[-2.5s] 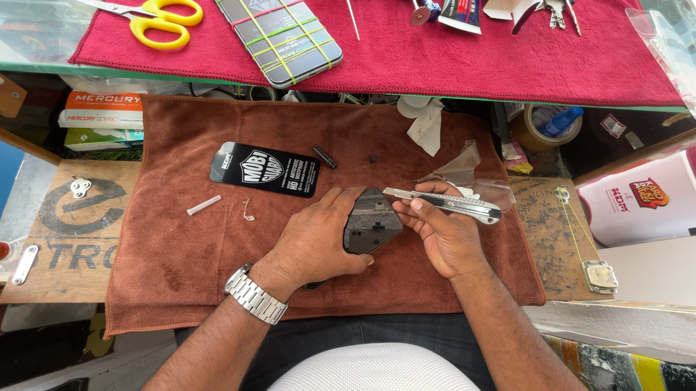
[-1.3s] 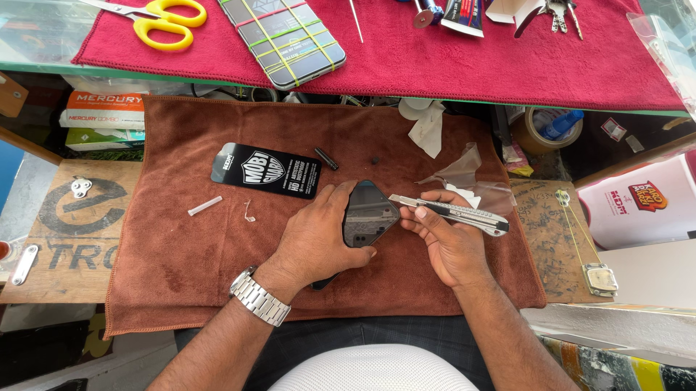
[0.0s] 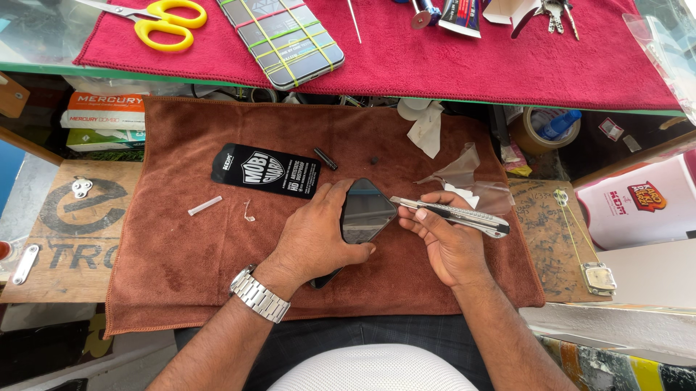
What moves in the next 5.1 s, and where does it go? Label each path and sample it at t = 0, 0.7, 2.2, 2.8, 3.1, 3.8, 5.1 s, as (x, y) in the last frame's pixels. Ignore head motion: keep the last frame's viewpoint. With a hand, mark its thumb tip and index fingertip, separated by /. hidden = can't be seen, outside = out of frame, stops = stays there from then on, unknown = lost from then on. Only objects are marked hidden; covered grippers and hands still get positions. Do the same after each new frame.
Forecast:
black smartphone: (361, 220) (360, 218) (359, 217) (358, 216) (359, 216) (369, 204) (349, 207)
silver utility knife: (451, 214) (452, 214) (453, 215) (453, 215) (454, 215) (477, 197) (468, 209)
left hand: (369, 255)/(351, 180) (369, 253)/(346, 178) (370, 248)/(342, 176) (370, 245)/(342, 174) (370, 244)/(341, 174) (383, 238)/(351, 160) (381, 223)/(325, 155)

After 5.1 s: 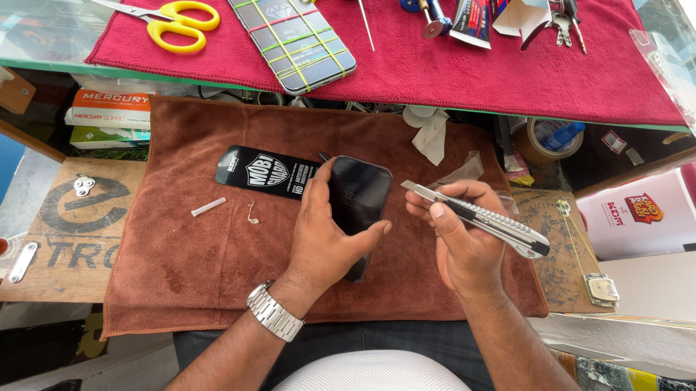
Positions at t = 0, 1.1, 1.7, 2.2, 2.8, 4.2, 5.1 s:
black smartphone: (357, 211) (353, 216) (354, 216) (352, 214) (354, 219) (379, 232) (370, 235)
silver utility knife: (476, 217) (425, 192) (427, 201) (426, 205) (418, 230) (438, 217) (438, 217)
left hand: (388, 228)/(335, 159) (391, 226)/(327, 166) (391, 225)/(330, 165) (390, 224)/(329, 165) (382, 241)/(333, 160) (374, 263)/(382, 179) (360, 278)/(370, 176)
right hand: (437, 204)/(444, 191) (408, 185)/(413, 172) (409, 191)/(415, 178) (409, 193)/(415, 182) (436, 221)/(419, 192) (413, 229)/(407, 220) (410, 235)/(393, 214)

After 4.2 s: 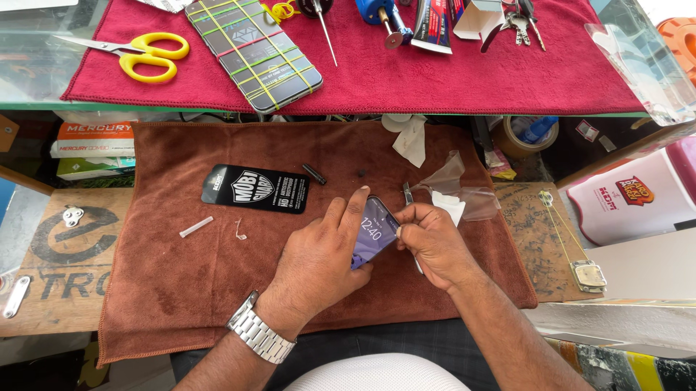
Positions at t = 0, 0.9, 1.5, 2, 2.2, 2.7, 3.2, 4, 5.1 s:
black smartphone: (364, 239) (356, 242) (361, 245) (362, 247) (362, 247) (366, 250) (359, 242) (358, 242) (333, 221)
left hand: (361, 270)/(360, 187) (348, 286)/(350, 185) (348, 277)/(356, 194) (347, 278)/(357, 196) (348, 280)/(358, 196) (348, 284)/(363, 201) (344, 282)/(350, 194) (343, 282)/(350, 195) (310, 187)/(325, 177)
right hand: (398, 232)/(392, 224) (395, 238)/(377, 220) (393, 241)/(380, 226) (391, 238)/(382, 228) (391, 237)/(386, 228) (387, 228)/(394, 231) (388, 236)/(373, 225) (387, 243)/(374, 227) (376, 234)/(361, 222)

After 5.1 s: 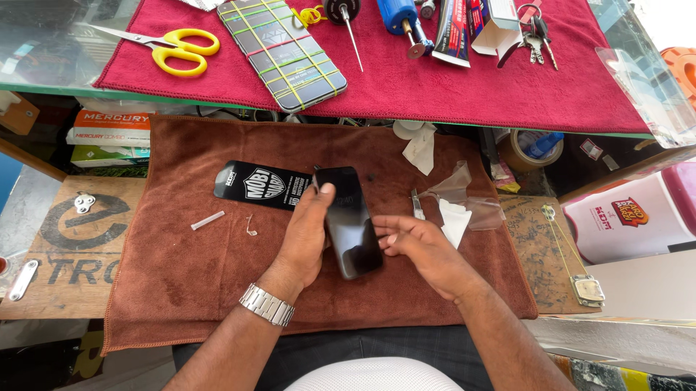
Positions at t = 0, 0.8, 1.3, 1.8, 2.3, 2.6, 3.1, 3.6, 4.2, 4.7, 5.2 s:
black smartphone: (348, 222) (348, 210) (353, 216) (339, 236) (338, 240) (347, 237) (349, 220) (370, 226) (354, 224) stops
crumpled white tissue: (420, 150) (420, 150) (420, 150) (420, 150) (426, 146) (438, 176) (408, 225) (362, 208) (429, 200) (419, 216) hidden
left hand: (329, 187)/(341, 178) (309, 190)/(334, 180) (348, 211)/(349, 196) (348, 213)/(338, 190) (313, 277)/(292, 208) (316, 264)/(304, 196) (319, 226)/(315, 172) (337, 234)/(329, 178) (320, 233)/(297, 165) (322, 232)/(313, 178) (320, 232)/(308, 179)
right hand: (390, 237)/(374, 224) (384, 245)/(385, 217) (401, 242)/(399, 227) (437, 160)/(442, 158) (427, 163)/(435, 156) (440, 173)/(446, 175) (403, 226)/(403, 214) (359, 205)/(370, 206) (417, 179)/(405, 175) (405, 225)/(393, 219) (372, 212)/(363, 210)

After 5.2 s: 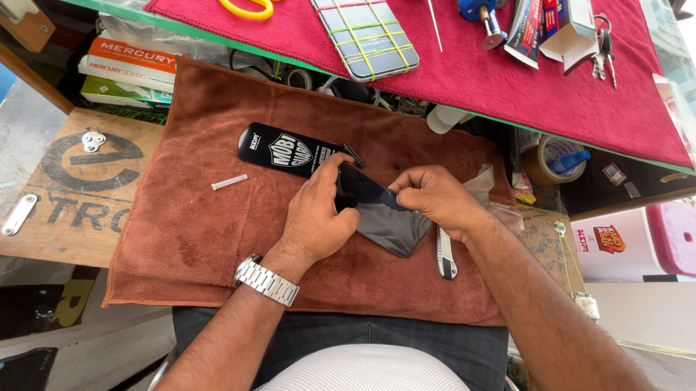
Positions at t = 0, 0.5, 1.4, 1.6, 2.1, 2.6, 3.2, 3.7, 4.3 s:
black smartphone: (381, 212) (377, 211) (382, 212) (380, 211) (380, 210) (382, 211) (379, 212) (383, 181) (398, 208)
crumpled white tissue: hidden hidden (409, 195) (405, 196) (408, 200) (408, 201) (408, 219) (424, 218) hidden
left hand: (348, 213)/(344, 155) (346, 215)/(342, 157) (345, 213)/(343, 155) (346, 214)/(343, 155) (346, 215)/(344, 156) (349, 213)/(344, 154) (351, 212)/(346, 157) (353, 174)/(348, 165) (372, 212)/(383, 187)
right hand: (399, 201)/(389, 198) (391, 196)/(392, 197) (398, 201)/(379, 188) (394, 199)/(380, 193) (391, 194)/(381, 190) (397, 186)/(382, 186) (389, 188)/(385, 201) (427, 190)/(418, 182) (410, 196)/(403, 171)

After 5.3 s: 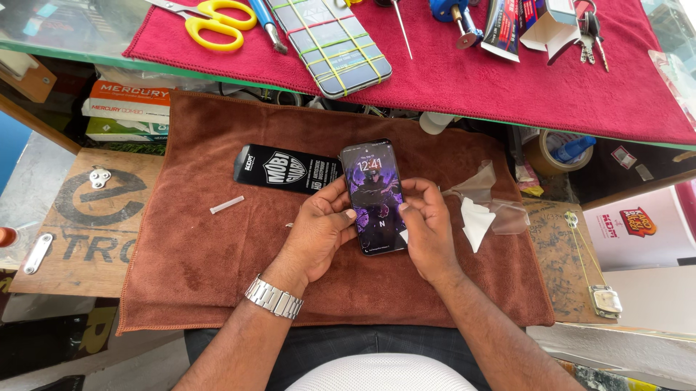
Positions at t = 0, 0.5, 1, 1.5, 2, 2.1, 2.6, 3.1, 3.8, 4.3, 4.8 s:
black smartphone: (376, 198) (379, 198) (375, 199) (373, 198) (375, 198) (374, 199) (356, 179) (346, 166) (349, 175) (351, 174) (354, 177)
crumpled white tissue: (405, 236) (417, 220) (416, 224) (415, 224) (415, 222) (414, 223) (401, 228) (380, 245) (386, 242) (387, 237) (385, 232)
left hand: (356, 212)/(361, 175) (354, 214)/(361, 175) (354, 212)/(361, 179) (350, 201)/(362, 185) (351, 211)/(360, 177) (352, 214)/(360, 178) (329, 184)/(334, 166) (319, 179)/(318, 154) (331, 189)/(332, 165) (334, 191)/(336, 172) (339, 195)/(340, 179)
right hand: (402, 206)/(400, 183) (395, 210)/(398, 178) (392, 214)/(399, 180) (392, 215)/(397, 180) (392, 210)/(396, 177) (390, 211)/(396, 177) (387, 216)/(387, 177) (364, 227)/(367, 196) (374, 227)/(374, 208) (370, 222)/(375, 208) (364, 213)/(374, 201)

